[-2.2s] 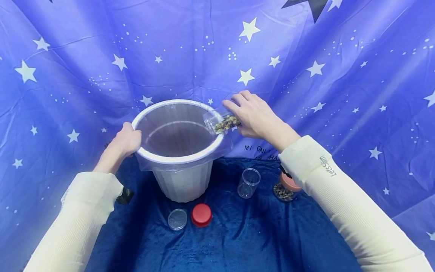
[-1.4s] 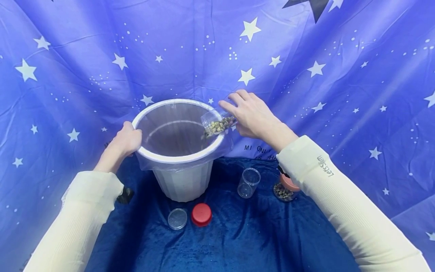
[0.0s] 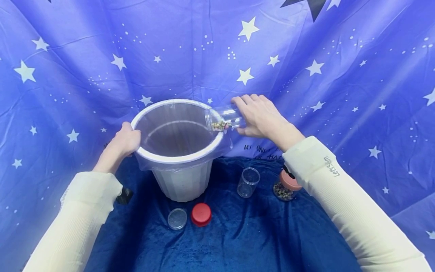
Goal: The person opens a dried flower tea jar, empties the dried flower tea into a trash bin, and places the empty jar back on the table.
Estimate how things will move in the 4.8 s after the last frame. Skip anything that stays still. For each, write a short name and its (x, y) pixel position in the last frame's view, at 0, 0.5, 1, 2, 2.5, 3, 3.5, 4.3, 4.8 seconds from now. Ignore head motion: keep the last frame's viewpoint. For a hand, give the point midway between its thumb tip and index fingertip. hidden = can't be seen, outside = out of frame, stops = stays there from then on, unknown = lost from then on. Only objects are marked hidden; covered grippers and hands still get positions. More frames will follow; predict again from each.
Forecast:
clear plastic jar: (225, 119) (221, 119) (219, 120) (214, 121) (206, 129) (204, 134) (203, 133) (211, 122) (216, 121)
right hand: (240, 115) (237, 114) (234, 112) (228, 112) (216, 115) (211, 122) (214, 122) (224, 115) (230, 115)

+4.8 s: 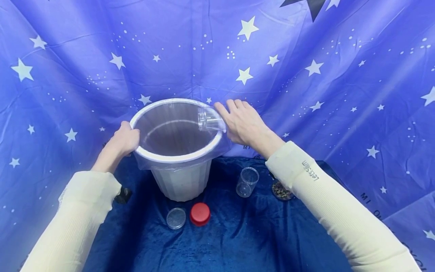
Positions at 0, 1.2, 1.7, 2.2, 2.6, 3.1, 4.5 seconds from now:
clear plastic jar: (215, 120) (224, 114) (231, 112) (244, 110) (255, 109) (264, 114) (274, 139)
right hand: (229, 114) (236, 116) (242, 115) (255, 115) (263, 115) (272, 121) (277, 143)

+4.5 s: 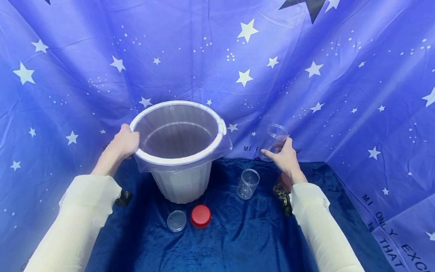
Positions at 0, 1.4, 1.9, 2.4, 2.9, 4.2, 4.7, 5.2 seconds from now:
clear plastic jar: (274, 141) (266, 163) (262, 168) (263, 173) stops
right hand: (278, 145) (274, 166) (270, 173) (270, 178) (270, 179) (274, 174) (276, 171) (281, 163)

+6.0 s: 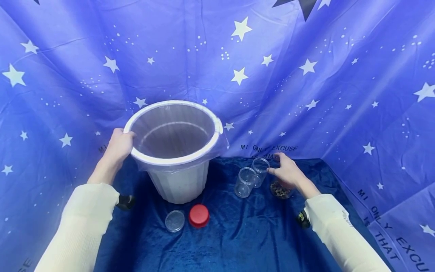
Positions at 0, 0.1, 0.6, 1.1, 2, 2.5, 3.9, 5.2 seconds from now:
left hand: (135, 134) (136, 131) (127, 121) (120, 119) (176, 132) (213, 153) (236, 195) (228, 192)
right hand: (277, 160) (278, 160) (285, 161) (288, 161) (285, 166) (293, 171) (300, 181) (292, 187)

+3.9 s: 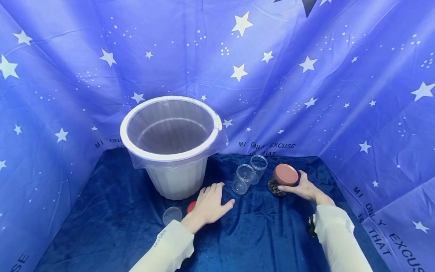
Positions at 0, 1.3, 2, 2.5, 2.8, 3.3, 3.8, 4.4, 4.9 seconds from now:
flower tea jar with pink lid: (283, 180) (283, 181) (283, 182) (286, 184) (287, 180) (286, 175) (282, 170) (270, 166) (260, 168)
left hand: (234, 192) (226, 190) (224, 186) (222, 185) (223, 185) (227, 182) (227, 181) (234, 180) (245, 174)
right hand: (298, 179) (290, 184) (290, 187) (294, 188) (296, 183) (295, 178) (290, 173) (279, 170) (269, 171)

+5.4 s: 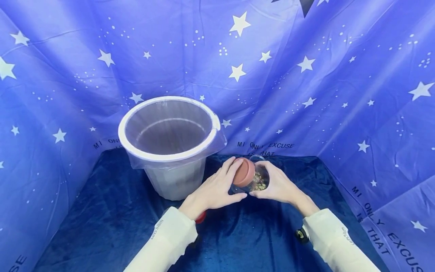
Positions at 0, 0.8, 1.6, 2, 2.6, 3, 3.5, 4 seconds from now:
flower tea jar with pink lid: (251, 175) (242, 197) (239, 207) (235, 210) (234, 208) (235, 199) stops
left hand: (249, 177) (242, 197) (244, 206) (243, 212) (243, 208) (241, 190) (240, 188) (238, 186)
right hand: (260, 178) (250, 198) (244, 209) (240, 212) (237, 211) (238, 201) stops

